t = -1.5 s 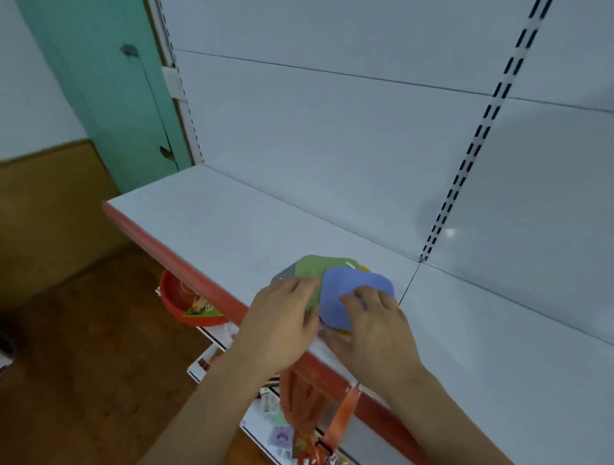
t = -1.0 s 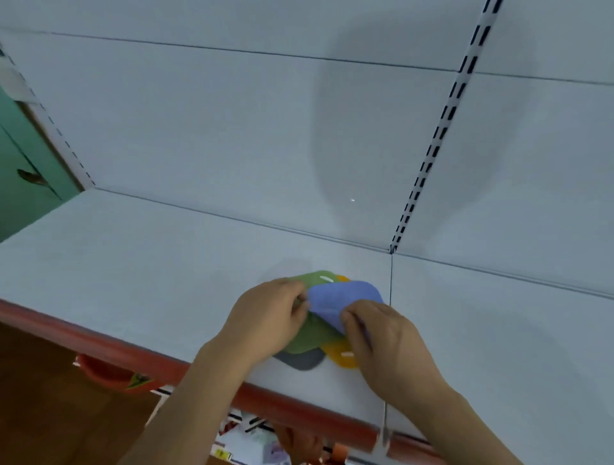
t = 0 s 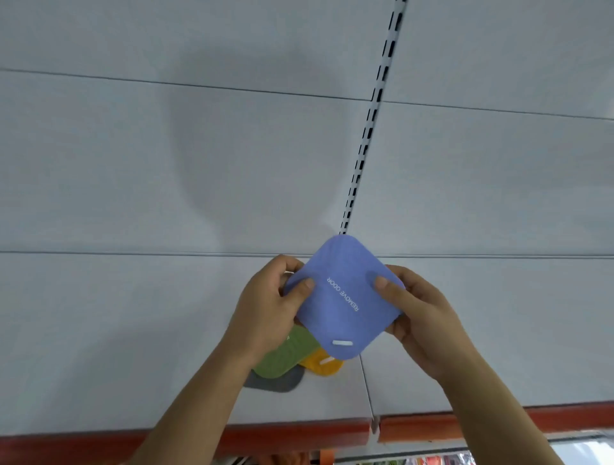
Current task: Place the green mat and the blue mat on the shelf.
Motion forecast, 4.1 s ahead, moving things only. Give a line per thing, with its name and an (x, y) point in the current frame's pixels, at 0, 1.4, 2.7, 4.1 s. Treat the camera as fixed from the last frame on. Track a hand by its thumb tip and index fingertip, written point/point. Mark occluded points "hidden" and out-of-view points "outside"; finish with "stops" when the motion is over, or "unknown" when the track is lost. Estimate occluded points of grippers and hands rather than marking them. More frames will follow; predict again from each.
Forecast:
blue square silicone mat: (343, 296) (360, 308) outside outside
green square silicone mat: (285, 349) (282, 328) outside outside
left hand: (308, 280)/(306, 279) (272, 308)/(273, 291) outside outside
right hand: (374, 287)/(364, 280) (380, 307)/(375, 304) outside outside

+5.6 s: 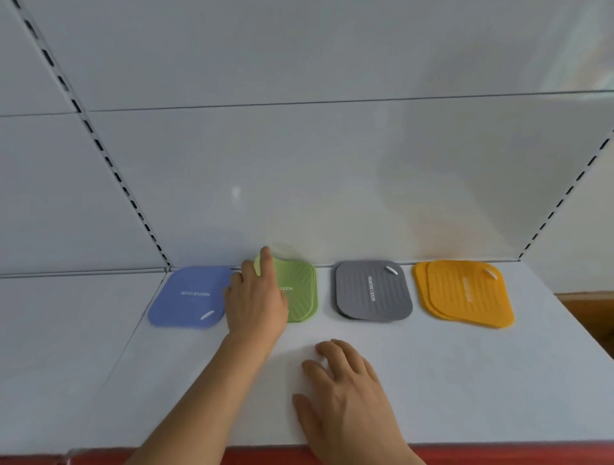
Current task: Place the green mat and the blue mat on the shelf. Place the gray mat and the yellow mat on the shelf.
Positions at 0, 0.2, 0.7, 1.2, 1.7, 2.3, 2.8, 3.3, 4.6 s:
left hand: (275, 296)/(262, 255) (278, 293)/(261, 289) (225, 352)/(223, 345) outside outside outside outside outside outside
right hand: (301, 409)/(312, 385) (302, 408)/(313, 386) (260, 411)/(280, 387) outside outside outside outside outside outside

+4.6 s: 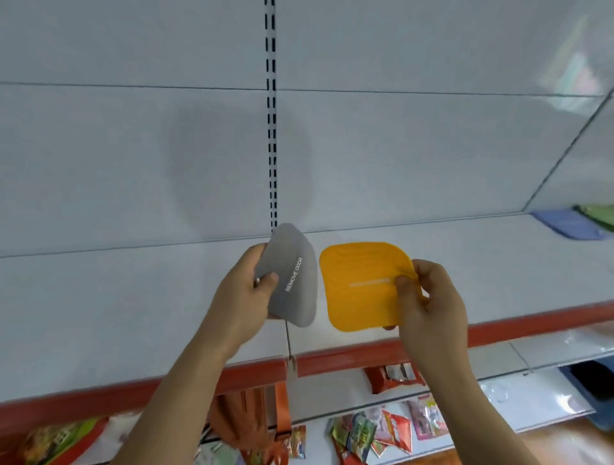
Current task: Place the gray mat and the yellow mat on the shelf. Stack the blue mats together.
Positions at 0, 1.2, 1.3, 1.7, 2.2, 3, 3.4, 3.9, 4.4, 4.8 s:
gray square silicone mat: (289, 275) outside outside outside outside outside outside stops
yellow square silicone mat: (368, 285) outside outside outside outside outside outside outside stops
left hand: (271, 273)/(277, 246) outside outside outside outside outside outside outside outside (597, 250)/(577, 251)
right hand: (408, 279)/(404, 272) outside outside outside outside outside outside outside outside outside/(606, 240)

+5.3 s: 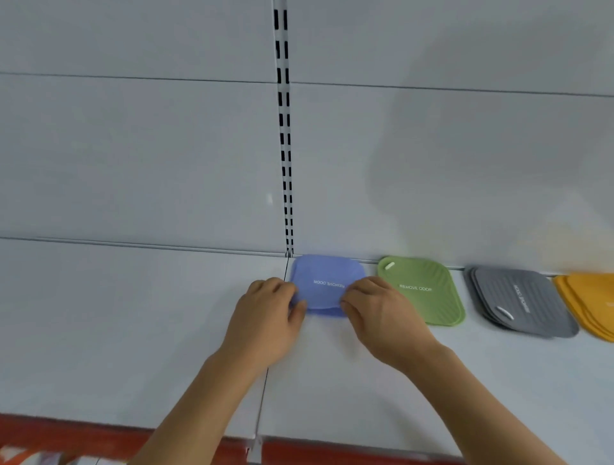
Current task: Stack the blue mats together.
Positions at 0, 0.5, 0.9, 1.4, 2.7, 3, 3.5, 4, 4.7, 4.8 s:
blue square silicone mat: (327, 282) (332, 270) (328, 299) (323, 300) (275, 289) (275, 288) (263, 274) hidden hidden hidden
blue square silicone mat: hidden (298, 265) (298, 265) (298, 265) (298, 265) (330, 286) (319, 275) (290, 292) (277, 293) (258, 285)
left hand: (302, 304)/(292, 305) (319, 286)/(322, 297) (308, 280)/(302, 290) (305, 279)/(318, 272) (255, 263)/(271, 256) (256, 261)/(270, 254) (236, 251)/(247, 235) (283, 274)/(306, 257) (270, 262)/(286, 260) (247, 255)/(262, 253)
right hand: (352, 308)/(350, 316) (337, 305)/(321, 307) (354, 300)/(355, 273) (358, 282)/(362, 281) (351, 283)/(362, 280) (351, 279)/(361, 278) (370, 263)/(352, 249) (318, 260)/(300, 254) (359, 248)/(351, 234) (370, 262)/(369, 246)

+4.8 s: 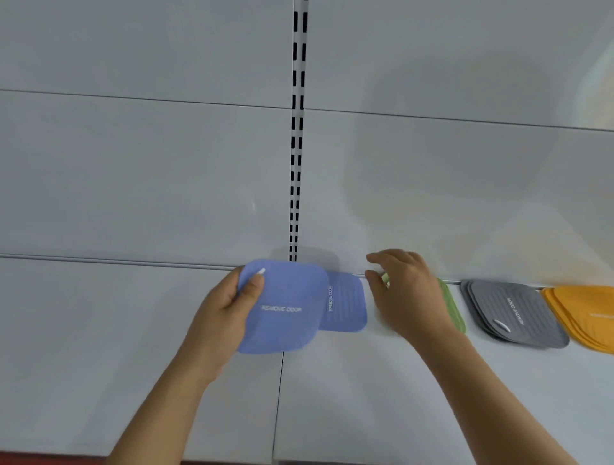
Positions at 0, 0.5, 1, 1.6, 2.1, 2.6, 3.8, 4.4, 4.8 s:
blue square silicone mat: (282, 307) (256, 309) (247, 303) hidden hidden hidden hidden hidden hidden
blue square silicone mat: (342, 302) (328, 301) (329, 294) (318, 296) (342, 305) (346, 312) (340, 298) (330, 299) (329, 299)
left hand: (259, 274)/(274, 272) (232, 278)/(247, 273) (223, 270)/(235, 265) (272, 261)/(301, 268) (322, 288)/(330, 277) (316, 318)/(328, 300) (308, 305)/(308, 301) (303, 297)/(298, 283) (302, 298)/(298, 281)
right hand: (375, 277)/(373, 261) (319, 310)/(347, 281) (352, 276)/(348, 271) (344, 301)/(342, 293) (366, 309)/(366, 288) (359, 318)/(366, 304) (371, 315)/(367, 311) (365, 309)/(363, 297) (366, 321)/(361, 294)

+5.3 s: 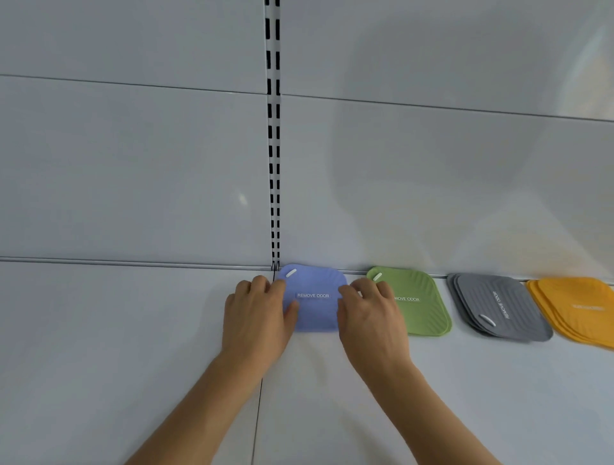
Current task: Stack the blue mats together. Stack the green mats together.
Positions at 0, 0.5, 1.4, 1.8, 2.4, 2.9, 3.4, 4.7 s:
green square silicone mat: (410, 300) (410, 300) (410, 300) (410, 300) (413, 294) (360, 305) (358, 304) (387, 264)
green square silicone mat: hidden hidden hidden hidden (439, 292) (439, 292) (404, 294) (378, 307)
left hand: (291, 314)/(279, 303) (298, 330)/(284, 311) (340, 326)/(324, 322) (374, 296)/(354, 301) (388, 278)/(379, 287) (329, 280)/(339, 277) (329, 283)/(339, 277) (355, 265)/(361, 271)
right hand: (353, 318)/(349, 311) (334, 329)/(348, 317) (398, 330)/(410, 318) (416, 344)/(415, 329) (441, 331)/(432, 324) (409, 335)/(403, 319) (395, 314)/(398, 319) (427, 303)/(423, 289)

